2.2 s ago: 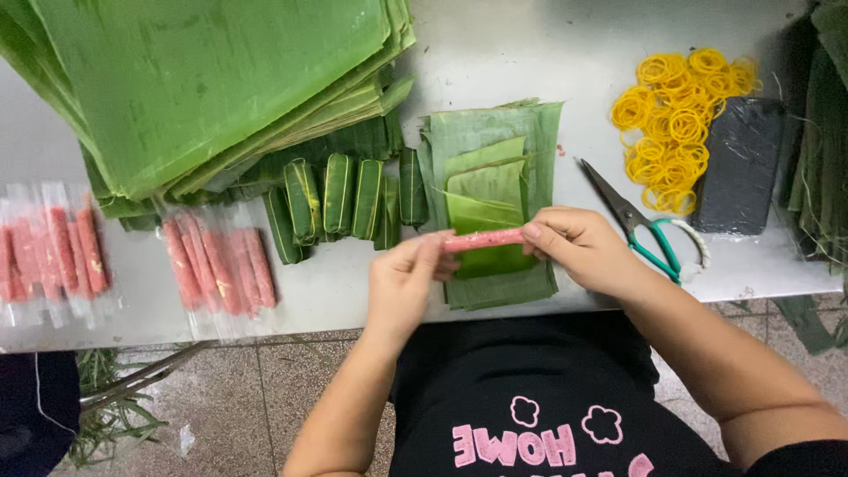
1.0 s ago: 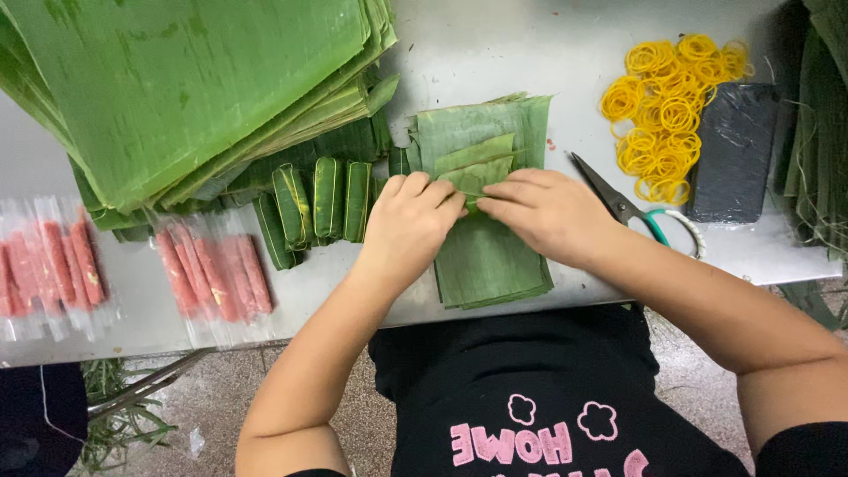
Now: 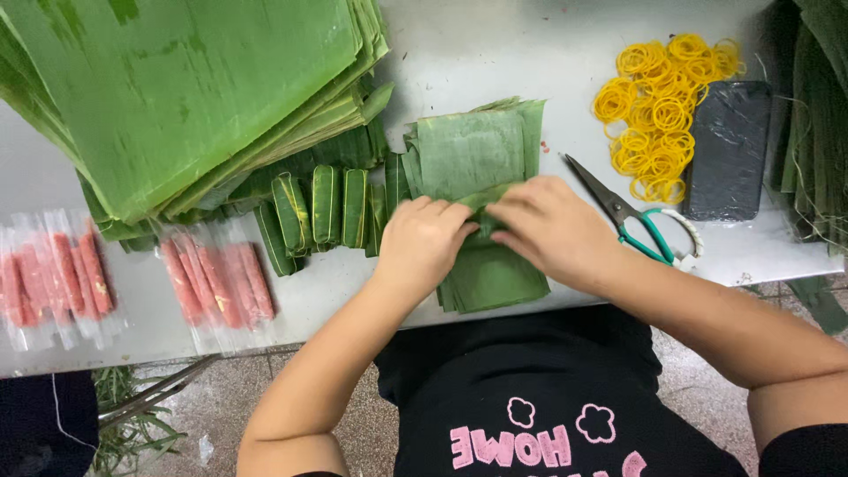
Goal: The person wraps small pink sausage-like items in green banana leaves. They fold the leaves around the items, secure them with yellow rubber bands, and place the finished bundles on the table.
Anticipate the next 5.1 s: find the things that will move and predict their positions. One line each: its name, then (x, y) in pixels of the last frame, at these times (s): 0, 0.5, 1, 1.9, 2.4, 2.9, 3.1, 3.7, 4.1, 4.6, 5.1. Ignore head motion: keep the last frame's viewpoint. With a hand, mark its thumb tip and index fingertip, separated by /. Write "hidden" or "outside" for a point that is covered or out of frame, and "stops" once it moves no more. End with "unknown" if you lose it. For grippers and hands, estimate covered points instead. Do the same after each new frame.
banana leaf wrapper roll: (480, 219) (473, 211) (462, 185) (450, 230) (490, 257) (500, 279) (504, 286) (527, 279) (541, 301) (521, 263) (492, 257)
left hand: (471, 229)/(464, 216) (463, 230)/(458, 213) (455, 206)/(453, 169) (485, 238)/(476, 208) (483, 314)/(476, 192) (489, 282)/(506, 203) (486, 290)/(517, 218) (520, 316)/(516, 225) (533, 322)/(529, 239) (535, 313)/(496, 206) (493, 322)/(497, 202)
right hand: (500, 245)/(497, 214) (489, 235)/(483, 211) (500, 204)/(473, 176) (497, 258)/(482, 211) (509, 307)/(490, 190) (492, 298)/(479, 250) (504, 289)/(487, 273) (528, 238)/(511, 232) (539, 255)/(526, 249) (633, 117)/(642, 104) (532, 228)/(526, 228)

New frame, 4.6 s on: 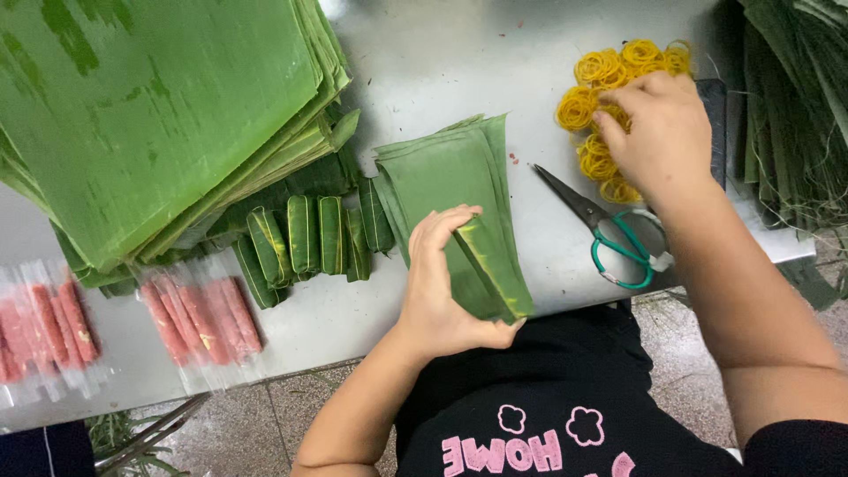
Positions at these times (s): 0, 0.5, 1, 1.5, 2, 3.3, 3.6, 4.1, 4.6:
banana leaf wrapper roll: (493, 269) (466, 265) (424, 253) (413, 279) (433, 253) hidden hidden hidden hidden
bunch of leaf-wrapped rolls: (311, 240) (311, 240) (311, 240) (311, 240) (311, 240) (352, 231) (367, 243) (445, 224) (434, 250)
yellow rubber band: hidden (483, 214) (433, 288) (440, 280) (449, 259) hidden hidden hidden hidden
left hand: (515, 316)/(465, 215) (468, 330)/(467, 210) (441, 306)/(402, 194) (457, 304)/(362, 239) (481, 293)/(399, 213) (335, 213)/(325, 190) (411, 301)/(318, 204) (500, 301)/(392, 199) (482, 298)/(375, 214)
right hand: (596, 115)/(604, 102) (504, 233)/(500, 233) (472, 318)/(469, 313) (549, 243)/(504, 263) (464, 299)/(444, 270) (356, 236)/(378, 181) (403, 310)/(395, 158) (491, 282)/(473, 157) (473, 309)/(456, 164)

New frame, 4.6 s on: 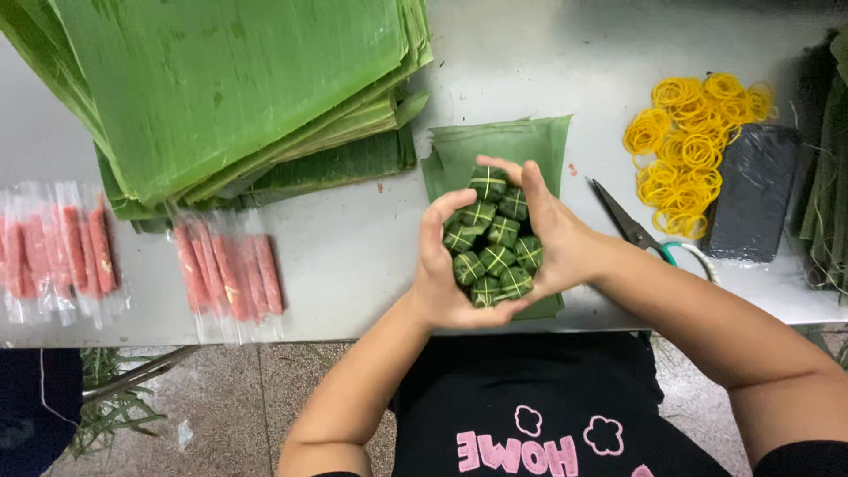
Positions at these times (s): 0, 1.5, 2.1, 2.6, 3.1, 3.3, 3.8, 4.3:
bunch of leaf-wrapped rolls: (492, 241) (369, 377) (359, 360) (359, 358) (351, 344) (349, 347) (348, 360) (381, 313)
yellow rubber band: hidden hidden hidden hidden hidden (353, 379) (356, 381) (381, 287)
left hand: (514, 300)/(433, 197) (413, 369)/(321, 395) (410, 367)/(308, 375) (410, 366)/(291, 375) (374, 354)/(300, 362) (394, 362)/(293, 352) (411, 352)/(314, 377) (455, 354)/(325, 305)
right hand: (504, 309)/(532, 159) (422, 364)/(316, 335) (665, 178)/(672, 176) (419, 264)/(401, 255) (308, 435)/(308, 419) (387, 375)/(393, 384) (338, 313)/(331, 311) (473, 293)/(417, 259)

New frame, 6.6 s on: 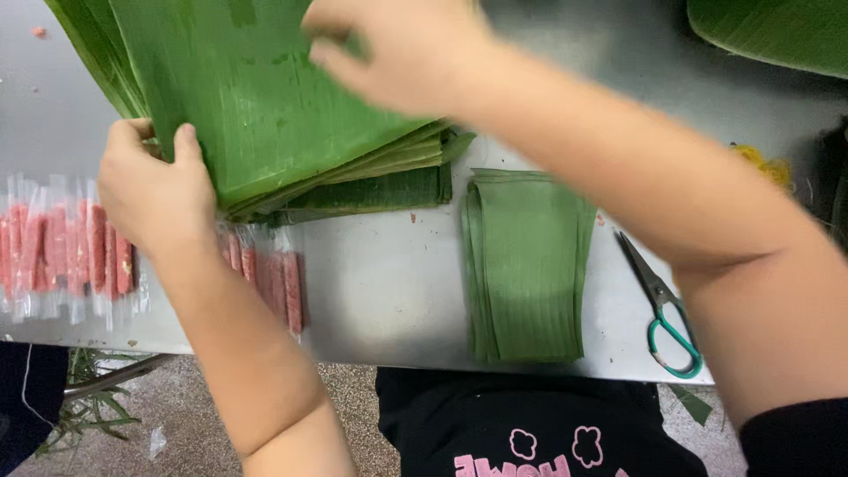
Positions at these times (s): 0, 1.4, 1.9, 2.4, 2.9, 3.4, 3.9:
glossy banana leaf strip: hidden (86, 190) (507, 165) (554, 286) (543, 270) (539, 314) (526, 235)
left hand: (190, 135)/(156, 134) (41, 146)/(44, 126) (463, 264)/(458, 237) (496, 241)/(518, 236) (529, 237)/(541, 224) (525, 327)/(527, 310) (312, 265)/(288, 259)
right hand: (316, 81)/(299, 51) (307, 144)/(246, 103) (513, 165)/(502, 115) (582, 303)/(572, 267) (578, 334)/(550, 288) (555, 310)/(554, 285) (515, 299)/(503, 273)

